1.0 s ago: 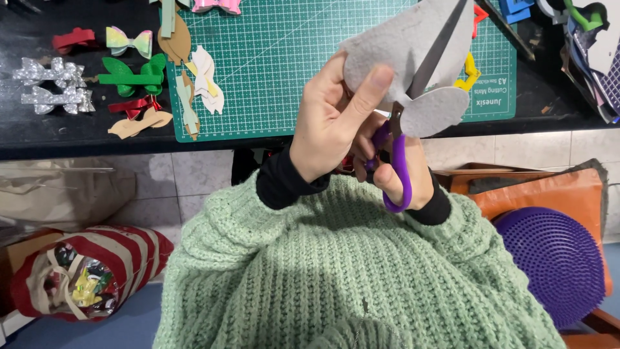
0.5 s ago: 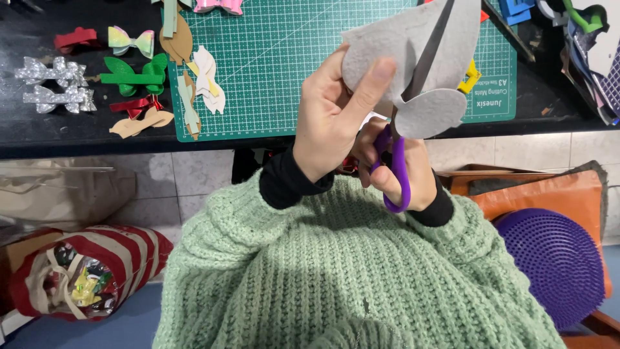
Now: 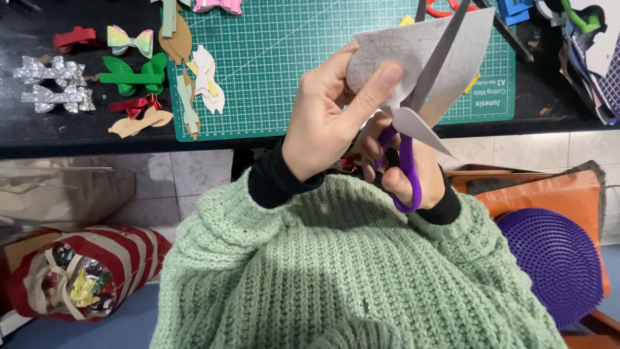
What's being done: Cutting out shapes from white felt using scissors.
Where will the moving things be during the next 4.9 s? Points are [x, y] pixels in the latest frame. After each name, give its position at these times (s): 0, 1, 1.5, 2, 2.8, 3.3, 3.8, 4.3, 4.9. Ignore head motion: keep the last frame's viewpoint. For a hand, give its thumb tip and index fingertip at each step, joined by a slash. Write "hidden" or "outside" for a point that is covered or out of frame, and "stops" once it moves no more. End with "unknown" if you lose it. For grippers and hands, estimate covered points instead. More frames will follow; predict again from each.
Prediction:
purple-handled scissors: [408, 112] [412, 116] [410, 118] [412, 117] [418, 115] [424, 116] [426, 115] [432, 120] [433, 120]
white felt piece: [412, 70] [407, 79] [401, 79] [399, 83] [398, 83] [394, 85] [391, 92] [388, 96] [390, 103]
left hand: [389, 81]/[399, 68] [395, 86]/[396, 67] [394, 83]/[391, 84] [396, 83]/[388, 86] [401, 85]/[387, 86] [401, 89]/[394, 77] [406, 85]/[411, 67] [402, 90]/[398, 80] [403, 100]/[408, 83]
right hand: [393, 180]/[372, 142] [396, 180]/[380, 163] [394, 181]/[386, 169] [395, 180]/[389, 165] [399, 184]/[398, 158] [400, 184]/[415, 165] [408, 186]/[409, 156] [414, 191]/[436, 164] [421, 191]/[434, 159]

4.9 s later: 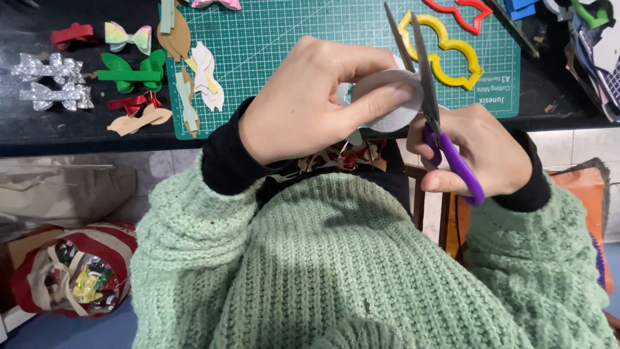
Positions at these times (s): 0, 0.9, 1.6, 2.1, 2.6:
purple-handled scissors: [432, 116] [415, 100] [413, 101] [424, 103] [435, 92]
white felt piece: [387, 100] [401, 99] [392, 98] [375, 88] [372, 78]
left hand: [400, 96]/[406, 79] [405, 82]/[407, 78] [402, 77]/[391, 80] [395, 67]/[382, 60] [394, 54]/[371, 47]
right hand: [420, 189]/[433, 156] [389, 174]/[380, 154] [388, 165]/[384, 144] [399, 172]/[416, 141] [415, 146]/[441, 138]

